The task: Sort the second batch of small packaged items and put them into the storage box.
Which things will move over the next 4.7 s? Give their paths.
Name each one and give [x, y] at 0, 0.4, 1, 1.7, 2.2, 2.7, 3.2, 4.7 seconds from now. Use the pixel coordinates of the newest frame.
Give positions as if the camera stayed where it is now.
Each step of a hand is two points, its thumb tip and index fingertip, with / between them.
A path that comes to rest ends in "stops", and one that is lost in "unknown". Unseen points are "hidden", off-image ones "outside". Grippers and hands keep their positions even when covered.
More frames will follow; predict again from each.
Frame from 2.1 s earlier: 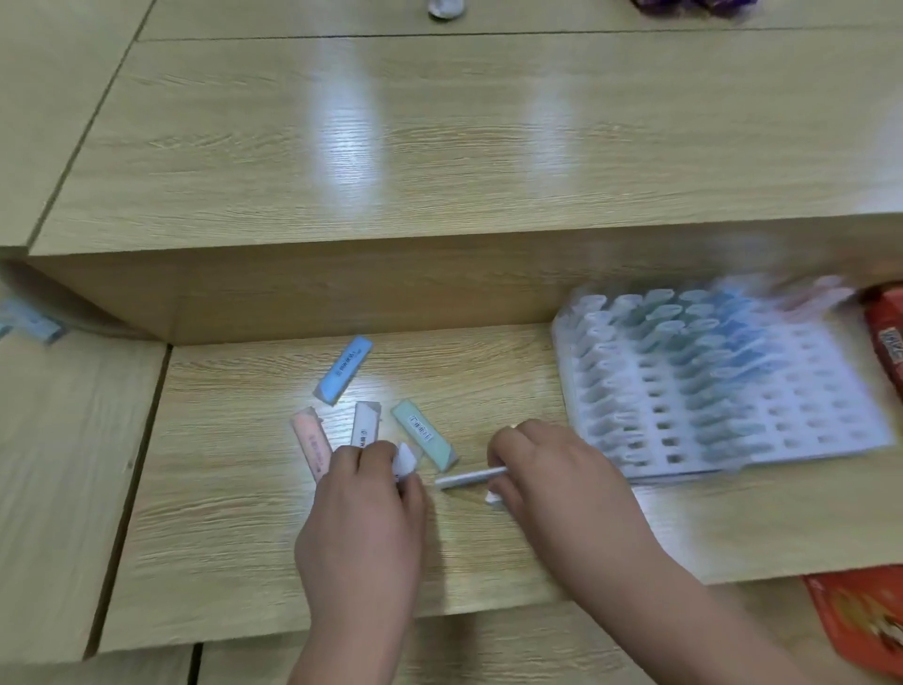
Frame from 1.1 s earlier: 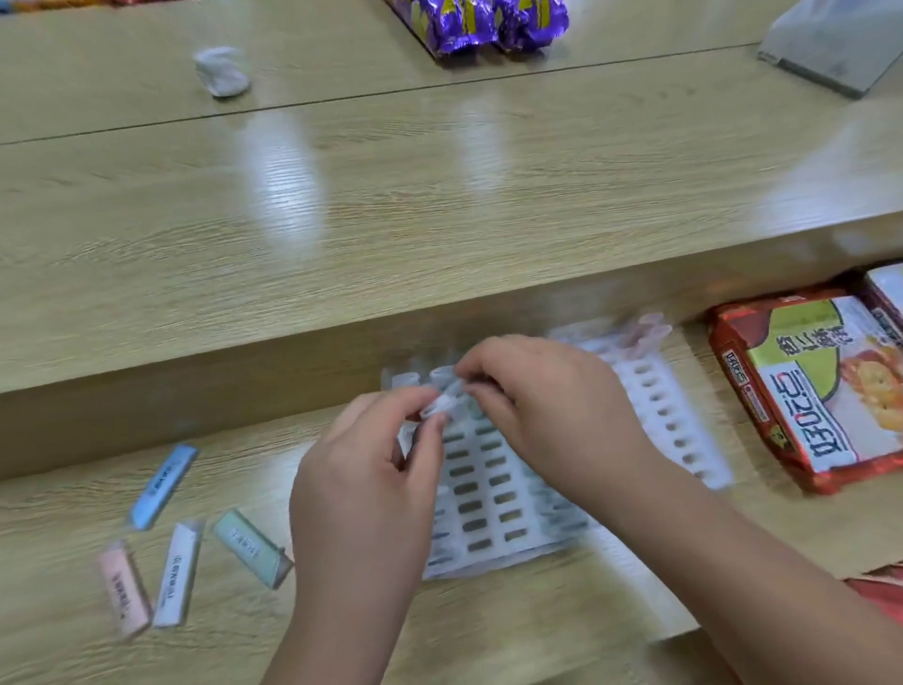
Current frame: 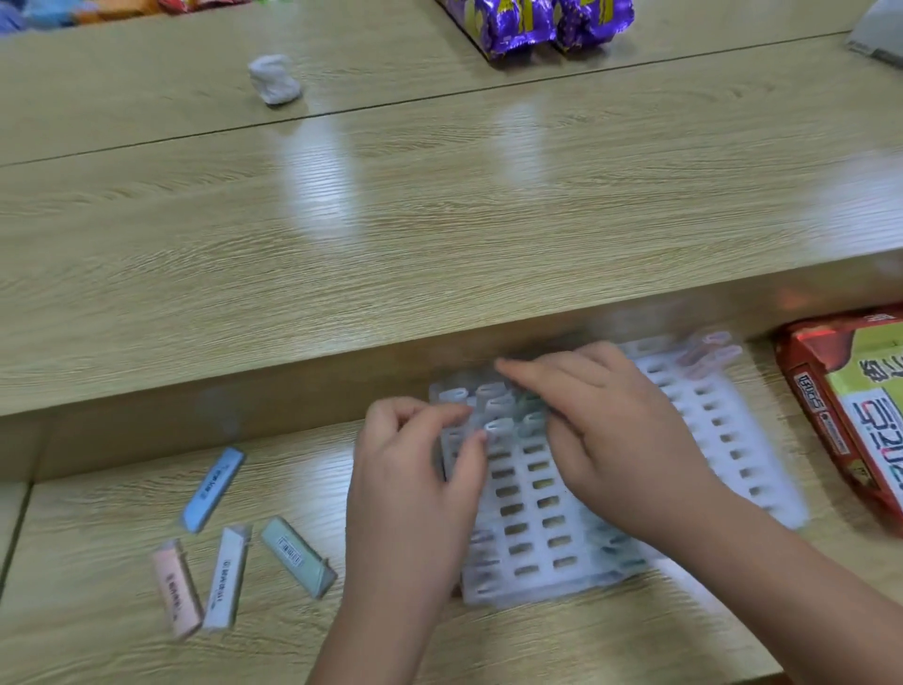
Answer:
white wrapped eraser: [226, 578] [219, 574] [209, 567] [343, 481] [496, 454] [511, 454] stops
white wrapped eraser: [376, 608] [376, 608] [348, 555] [502, 452] [507, 428] [498, 426] [503, 439] [503, 439]
green wrapped eraser: [298, 556] [298, 556] [298, 556] [298, 556] [298, 556] [298, 556] [298, 556] [465, 548]
pink wrapped eraser: [176, 589] [176, 589] [176, 589] [176, 589] [176, 589] [176, 589] [176, 589] [333, 513]
left hand: [485, 432]/[476, 405] [227, 541]/[219, 521] [219, 567]/[209, 569] [371, 491]/[369, 480] [498, 468]/[498, 440] [513, 476]/[506, 479] [478, 470]/[464, 432] [333, 533]/[308, 487]
right hand: [560, 409]/[506, 365] [295, 536]/[287, 483] [312, 573]/[340, 526] [540, 442]/[523, 421] [526, 428]/[510, 414] [528, 439]/[505, 424] [554, 443]/[511, 427] [466, 575]/[470, 533]

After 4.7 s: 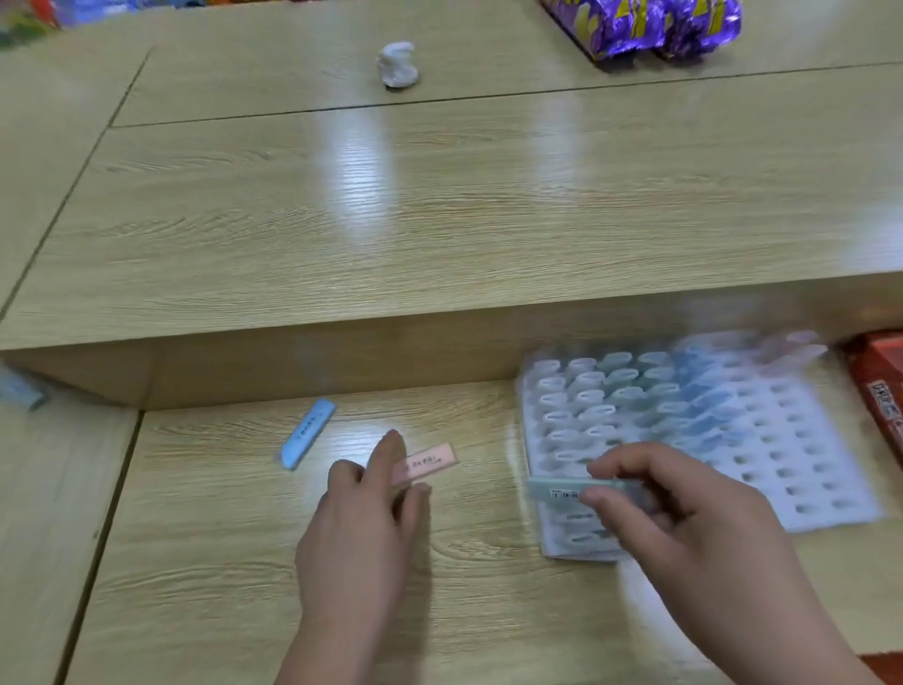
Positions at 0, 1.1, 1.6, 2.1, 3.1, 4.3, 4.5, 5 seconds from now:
green wrapped eraser: [578, 491] [632, 400] [686, 366] hidden hidden hidden hidden hidden
pink wrapped eraser: [422, 465] [614, 437] [681, 405] [836, 362] [809, 371] stops
blue wrapped eraser: [306, 434] [306, 434] [306, 434] [306, 434] [306, 434] [494, 443] [711, 435] [860, 392]
left hand: [421, 483]/[399, 439] [616, 441]/[608, 415] [704, 412]/[691, 377] [755, 443]/[741, 423] [509, 441]/[504, 408] [394, 479]/[401, 435] [548, 481]/[547, 430] [749, 440]/[736, 399]
right hand: [580, 514]/[586, 477] [656, 407]/[649, 397] [704, 429]/[683, 386] [848, 373]/[869, 359] [659, 387]/[641, 378] [470, 462]/[477, 438] [709, 449]/[718, 442] [878, 407]/[900, 386]

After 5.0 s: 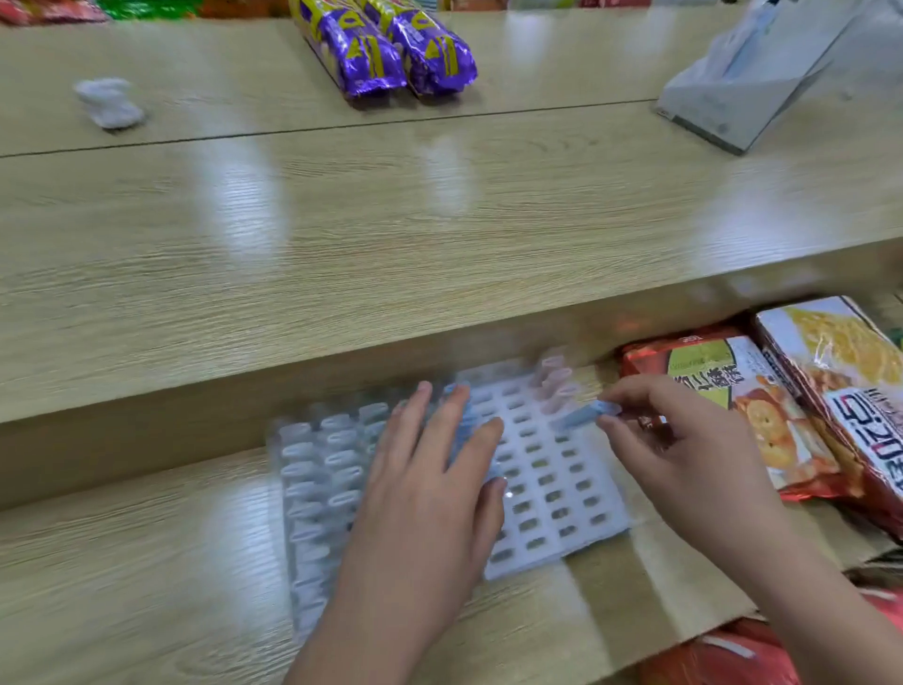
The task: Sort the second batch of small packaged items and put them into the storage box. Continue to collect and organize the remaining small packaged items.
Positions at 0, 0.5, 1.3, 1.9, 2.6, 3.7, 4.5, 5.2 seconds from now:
blue wrapped eraser: [584, 415] [578, 414] [504, 483] [491, 494] hidden hidden hidden hidden
left hand: [490, 481]/[488, 435] [496, 471]/[493, 425] [428, 500]/[474, 440] [332, 553]/[352, 486] unknown
right hand: [601, 427]/[599, 410] [596, 420]/[600, 408] [518, 494]/[508, 486] [520, 504]/[509, 475] unknown

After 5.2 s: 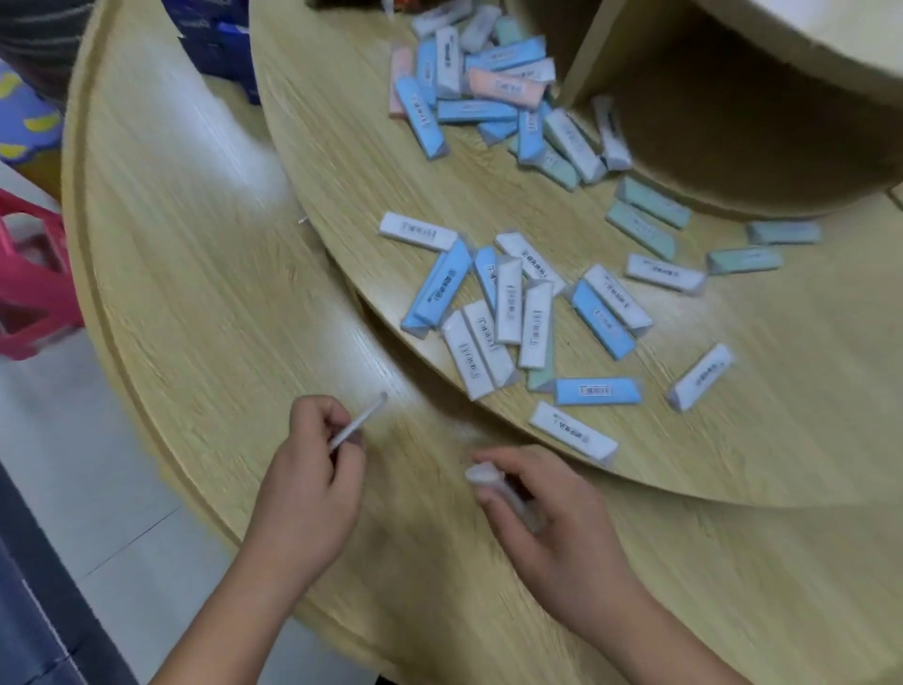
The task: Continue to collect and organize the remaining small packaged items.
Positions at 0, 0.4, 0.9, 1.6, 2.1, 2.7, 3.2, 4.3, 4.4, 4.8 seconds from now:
white wrapped eraser: [358, 421] [514, 346] hidden hidden hidden hidden hidden hidden hidden hidden
white wrapped eraser: [501, 489] [560, 398] hidden hidden hidden hidden hidden hidden hidden hidden
pile of pastel erasers: [543, 240] [540, 266] [543, 210] [509, 206] [497, 216] [518, 243] [521, 247] [516, 270] [515, 271] [516, 258]
bunch of pastel erasers: hidden hidden hidden hidden hidden hidden [554, 166] [571, 168] [574, 166] [617, 142]
left hand: [349, 435]/[345, 426] [513, 347]/[498, 328] [566, 261]/[544, 219] [502, 123]/[497, 77] [512, 101]/[507, 59] [548, 160]/[550, 116] [547, 154]/[549, 118] [518, 215]/[521, 153] [512, 214]/[519, 153] [495, 193]/[510, 128]
right hand: [481, 485]/[474, 458] [581, 394]/[575, 391] [599, 262]/[602, 245] [524, 183]/[547, 158] [500, 200]/[543, 146] [492, 235]/[552, 156] [496, 210]/[544, 142] [548, 165]/[579, 157] [551, 160]/[580, 156] [579, 120]/[611, 135]

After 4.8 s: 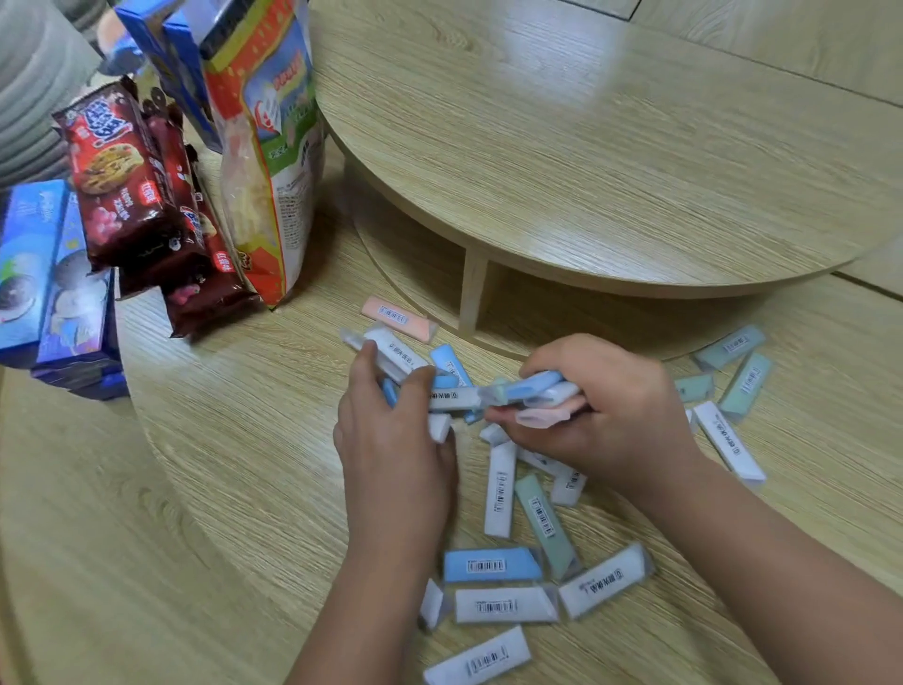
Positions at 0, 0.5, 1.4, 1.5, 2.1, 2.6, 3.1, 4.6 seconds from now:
pile of pastel erasers: [487, 473] [489, 466] [429, 436] [429, 436] [429, 436] [429, 436] [429, 436] [484, 447]
bunch of pastel erasers: [539, 398] [556, 396] [480, 411] [469, 405] [510, 385] [627, 443] [611, 433] [309, 469]
left hand: [438, 439]/[425, 374] [439, 429]/[446, 364] [536, 395]/[500, 357] [520, 382]/[501, 359] [570, 380]/[537, 368] [716, 517]/[633, 427] [651, 481]/[602, 436] [342, 486]/[330, 449]
right hand: [492, 404]/[528, 379] [517, 395]/[551, 374] [494, 433]/[487, 395] [501, 437]/[483, 391] [748, 309]/[608, 328] [812, 296]/[660, 312] [654, 361]/[632, 340] [434, 559]/[465, 406]

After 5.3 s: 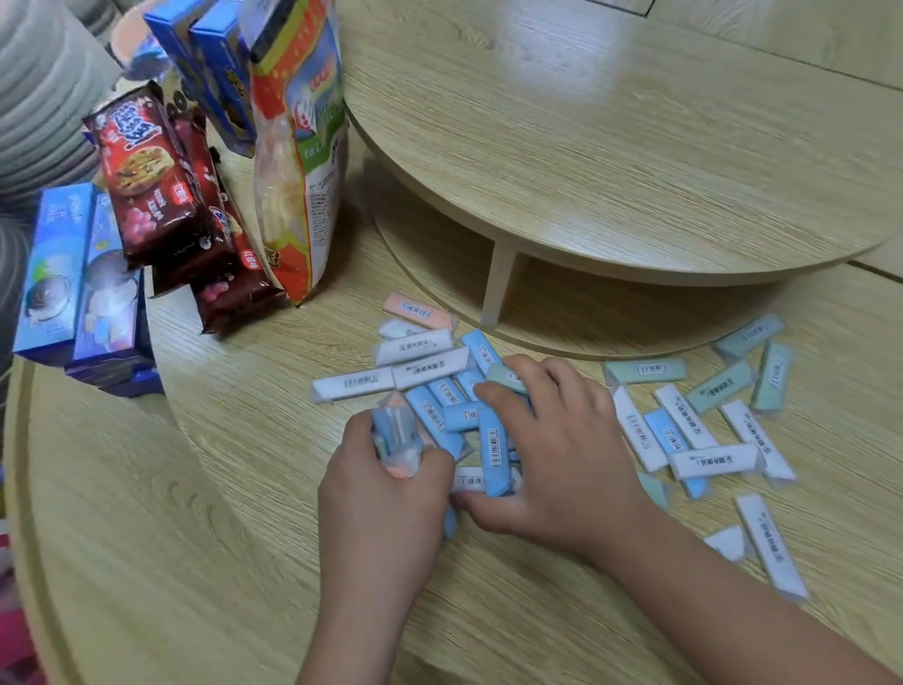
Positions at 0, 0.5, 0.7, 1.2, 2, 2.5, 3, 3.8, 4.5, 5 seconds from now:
pile of pastel erasers: [473, 403] [434, 378] [441, 367] [487, 394] stops
bunch of pastel erasers: [399, 438] [405, 434] [445, 431] [452, 423] outside outside outside outside [874, 96] outside
bunch of pastel erasers: [495, 449] [484, 426] [487, 421] [566, 403] outside outside outside outside [894, 78] outside
left hand: [435, 451]/[415, 433] [446, 432]/[421, 430] [477, 440]/[460, 426] [485, 438]/[475, 411] outside outside outside outside [889, 105]/[856, 89] outside
right hand: [452, 492]/[485, 394] [464, 459]/[474, 372] [473, 445]/[474, 369] [546, 431]/[537, 364] outside outside outside outside [896, 87]/[858, 55] outside/[892, 40]

